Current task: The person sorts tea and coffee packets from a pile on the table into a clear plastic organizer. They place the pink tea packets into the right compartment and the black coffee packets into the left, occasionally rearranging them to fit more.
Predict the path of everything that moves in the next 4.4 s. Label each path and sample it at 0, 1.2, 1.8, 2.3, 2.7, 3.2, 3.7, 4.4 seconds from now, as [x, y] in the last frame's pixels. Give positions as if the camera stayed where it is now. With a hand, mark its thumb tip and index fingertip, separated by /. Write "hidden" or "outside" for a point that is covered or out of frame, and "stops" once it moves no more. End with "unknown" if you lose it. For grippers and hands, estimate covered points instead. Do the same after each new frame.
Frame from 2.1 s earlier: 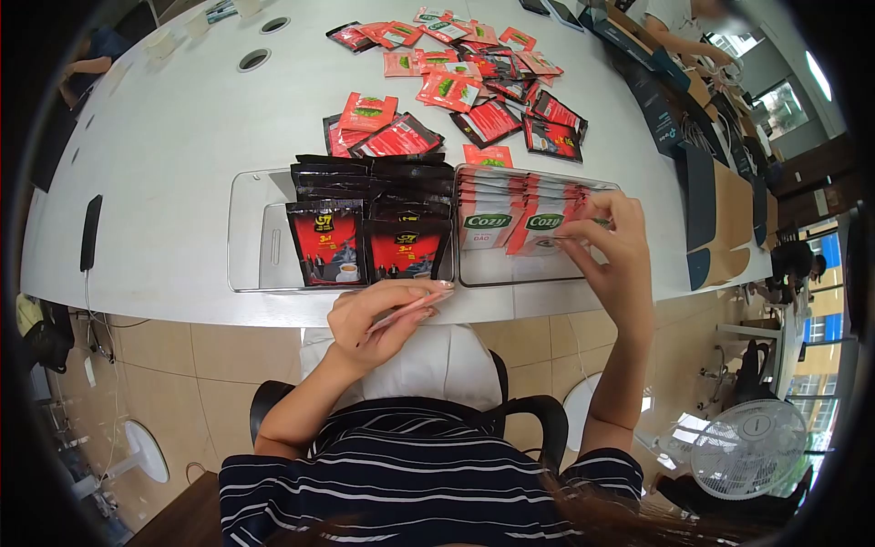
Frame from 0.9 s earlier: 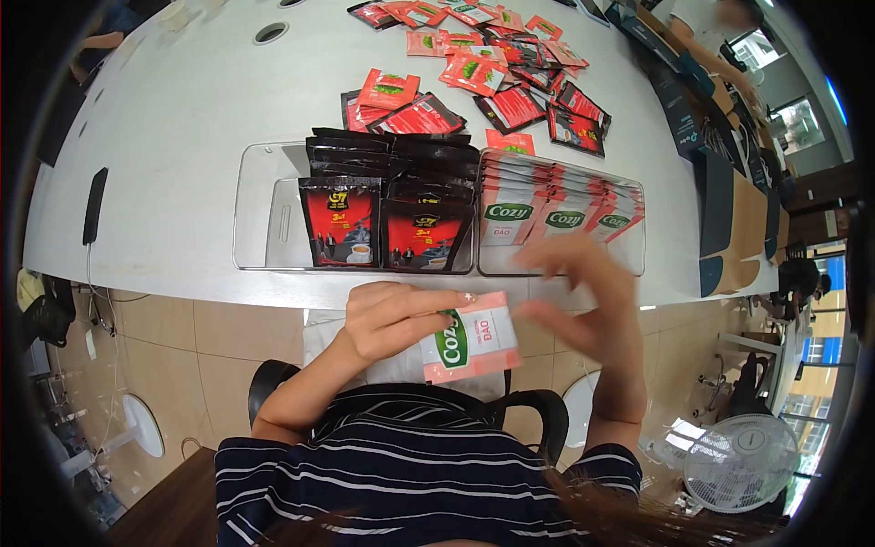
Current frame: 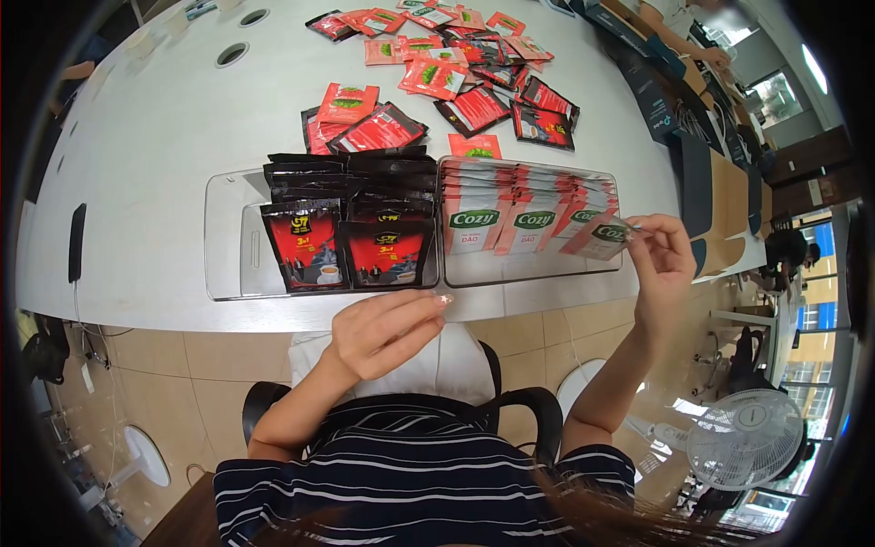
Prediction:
pink Cozy tea packet: [602, 237] [587, 221] stops
black and red coffee packet: [314, 131] [314, 131] [314, 131] [314, 131] [314, 131] [331, 93] [380, 71] [415, 100]
black and red coffee packet: [377, 131] [377, 131] [377, 131] [377, 131] [377, 131] [386, 94] [385, 127] [396, 130]
pink Cozy tea packet: [347, 104] [347, 104] [347, 104] [347, 104] [357, 98] [382, 58] hidden hidden
left hand: [427, 312]/[433, 323] [421, 318]/[435, 323] [419, 322]/[422, 321] [243, 119]/[249, 104] [347, 138]/[365, 77] [358, 77]/[358, 24] [378, 87]/[415, 49] [385, 137]/[413, 98]
right hand: [628, 238]/[637, 222] [547, 302]/[540, 240] [681, 256]/[647, 221] [662, 237]/[624, 211] [663, 232]/[624, 209] [660, 231]/[624, 209] [656, 228]/[623, 212] [643, 224]/[618, 211]

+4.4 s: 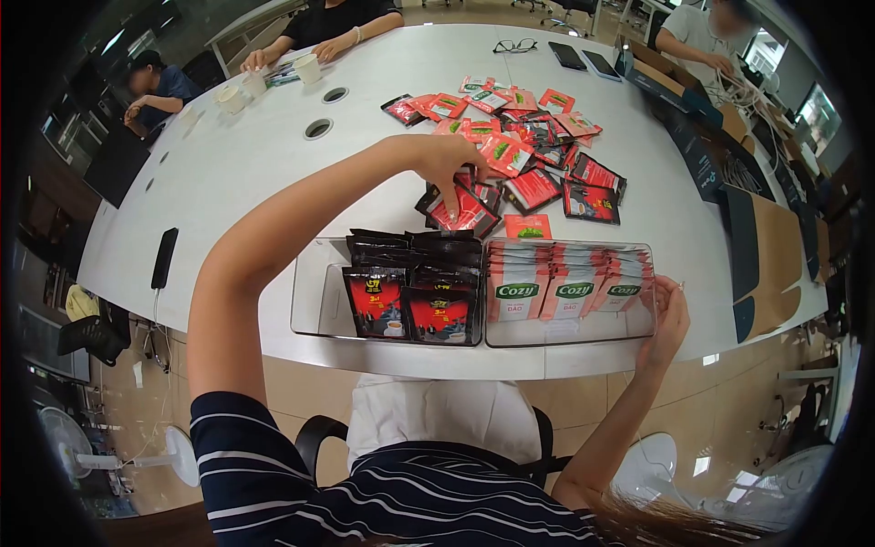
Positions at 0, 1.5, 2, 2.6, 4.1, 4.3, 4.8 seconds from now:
black and red coffee packet: hidden [263, 369] [288, 304] [240, 274] [299, 268] [296, 268] [253, 271]
black and red coffee packet: [468, 189] [236, 354] [208, 304] [223, 287] stops
black and red coffee packet: [457, 212] [264, 326] [248, 321] [255, 313] stops
left hand: [449, 217]/[472, 182] [234, 374]/[267, 313] [207, 331]/[212, 303] [219, 308]/[228, 287] stops
right hand: [679, 288]/[657, 278] [291, 380]/[293, 311] [336, 300]/[365, 257] [288, 251]/[287, 233] [346, 264]/[332, 237] [344, 261]/[324, 234] [342, 313]/[333, 307]

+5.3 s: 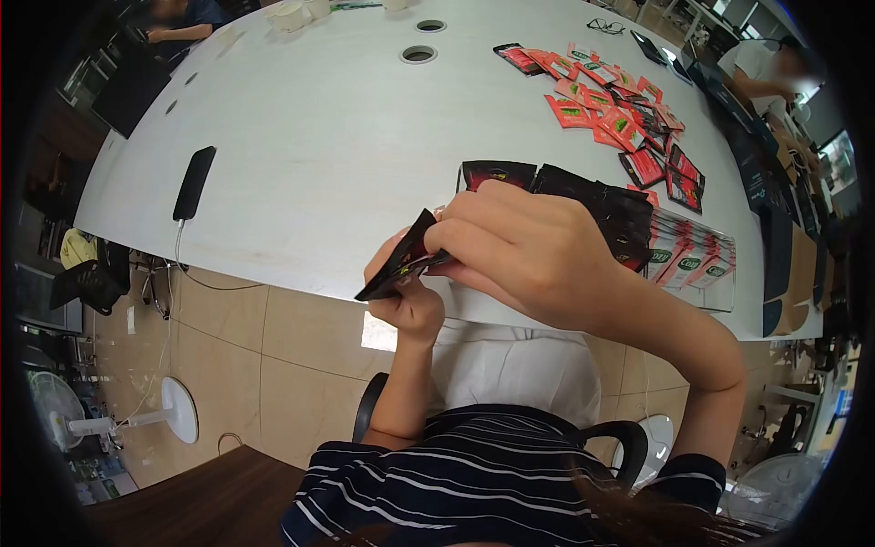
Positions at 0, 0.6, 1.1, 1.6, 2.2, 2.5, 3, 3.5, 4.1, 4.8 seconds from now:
black and red coffee packet: [399, 256] [485, 217] [483, 208] [478, 193] [481, 188] [481, 188] hidden hidden hidden hidden
black and red coffee packet: [377, 251] [366, 253] [367, 250] [370, 246] [391, 216] [448, 239] [490, 204] [497, 194] [481, 201] [478, 203]
left hand: [398, 273]/[391, 236] [328, 267]/[339, 234] [331, 266]/[336, 234] [357, 261]/[338, 226] [410, 230]/[371, 206] [451, 236]/[444, 216] [440, 221]/[433, 198] [437, 220]/[437, 203] stops
right hand: [456, 264]/[460, 244] [498, 202]/[488, 185] [505, 211]/[477, 159] [510, 209]/[478, 145] [507, 193]/[469, 122] [499, 245]/[478, 222] [508, 202]/[518, 176] [512, 196]/[531, 169] [512, 198]/[472, 133] [508, 207]/[473, 138]

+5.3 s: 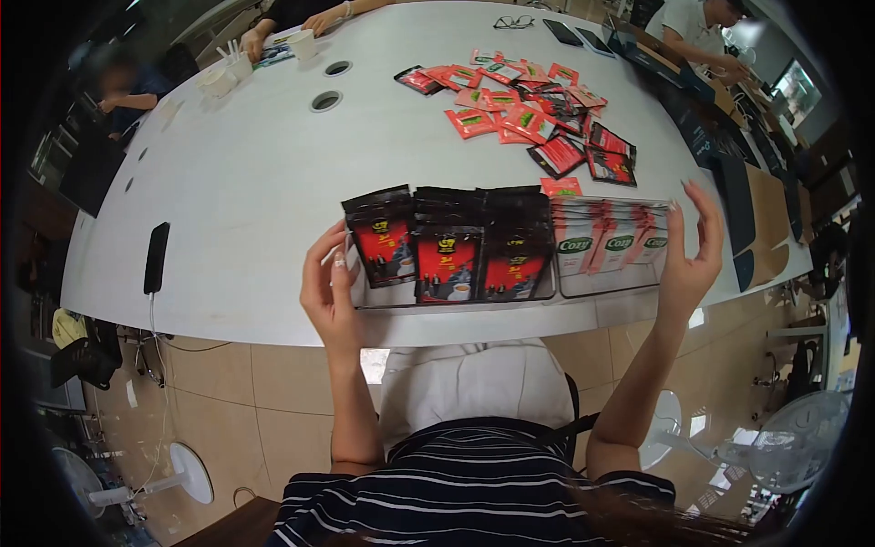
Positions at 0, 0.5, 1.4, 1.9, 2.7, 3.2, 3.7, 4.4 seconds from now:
left hand: [335, 258]/[342, 233] [364, 251]/[372, 227] unknown
right hand: [674, 209]/[689, 189] [698, 248]/[699, 229] [694, 259]/[694, 239] [695, 254]/[702, 234] [700, 251]/[692, 234] [700, 254]/[693, 241] [708, 257]/[698, 238] [712, 275]/[705, 255]

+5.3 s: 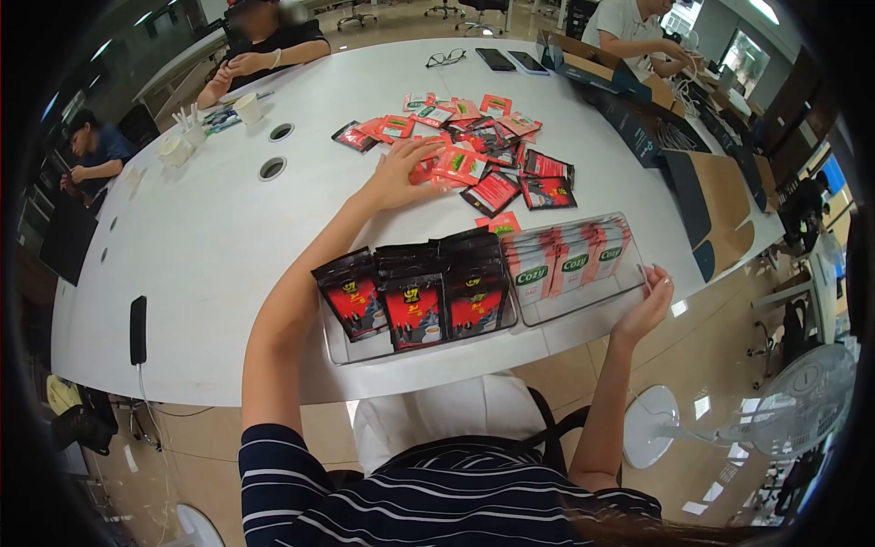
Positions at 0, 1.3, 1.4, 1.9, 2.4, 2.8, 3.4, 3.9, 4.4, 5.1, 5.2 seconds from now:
pink Cozy tea packet: hidden [435, 176] [435, 176] [435, 176] [435, 176] [435, 176] hidden hidden [411, 154] [355, 303] [438, 334]
pink Cozy tea packet: [425, 167] [426, 142] [413, 128] [399, 127] [400, 135] [425, 146] [451, 191] [457, 200] [429, 184] [378, 380] [449, 399]
pink Cozy tea packet: hidden hidden [403, 165] [403, 165] [397, 166] [415, 182] [424, 212] [429, 214] [401, 205] [388, 407] [431, 423]
left hand: [443, 190]/[439, 147] [418, 160]/[416, 148] [402, 145]/[399, 135] [381, 136]/[381, 126] [384, 130]/[394, 143] [412, 146]/[407, 152] [440, 185]/[428, 180] [449, 193]/[439, 180] [415, 173]/[409, 175] [361, 365]/[353, 350] [441, 392]/[426, 367]
right hand: [668, 281]/[655, 267] [632, 264]/[638, 242] [633, 264]/[638, 241] [633, 264]/[637, 241] [633, 264]/[637, 242] [634, 265]/[637, 243] [636, 265]/[638, 244] [635, 265]/[638, 243] [637, 266]/[639, 244] [620, 273]/[640, 245] [603, 295]/[625, 261]

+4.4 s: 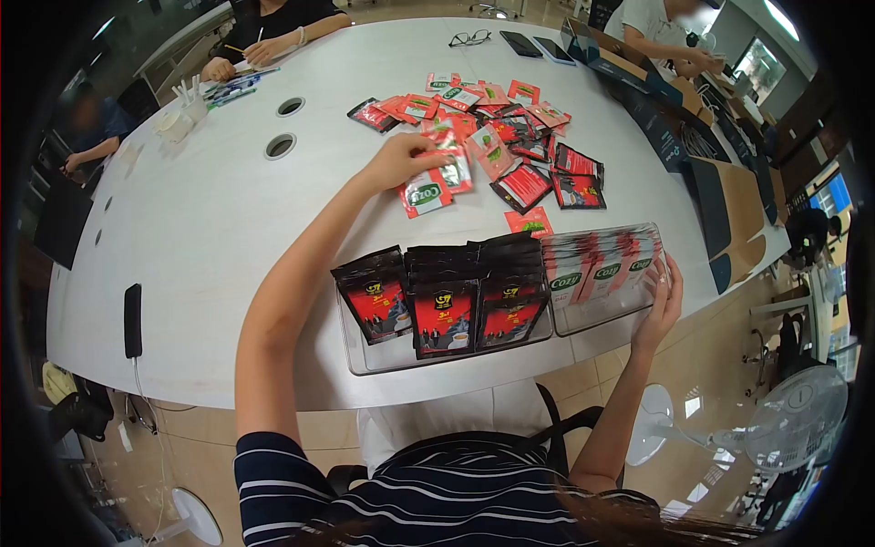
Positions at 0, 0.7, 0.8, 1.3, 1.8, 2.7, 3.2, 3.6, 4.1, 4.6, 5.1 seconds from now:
pink Cozy tea packet: [443, 139] [400, 326] [488, 358] [592, 314] [546, 302] [544, 295] [536, 301] stops
pink Cozy tea packet: [455, 172] [420, 405] [491, 421] [506, 424] [516, 413] [516, 404] [506, 400] [503, 375] [586, 268] [583, 287] [585, 286]
pink Cozy tea packet: [425, 194] [430, 435] [472, 447] [478, 455] [488, 429] [492, 424] [493, 422] [493, 414] [489, 396] [494, 388] [495, 387]
left hand: [444, 160]/[436, 161] [404, 396]/[387, 371] [485, 416]/[466, 387] [506, 411]/[506, 410] [505, 411]/[498, 393] [505, 403]/[496, 387] [507, 408]/[487, 386] [493, 390]/[473, 360] [464, 365]/[449, 351] stops
right hand: [667, 279]/[669, 256] [658, 289]/[676, 261] [644, 313]/[666, 279] [599, 307]/[610, 293] [565, 303]/[566, 286] [540, 305]/[550, 269] [545, 374]/[564, 337] [520, 375]/[528, 359] [598, 285]/[604, 256] [603, 301]/[607, 286] [592, 294]/[602, 260]

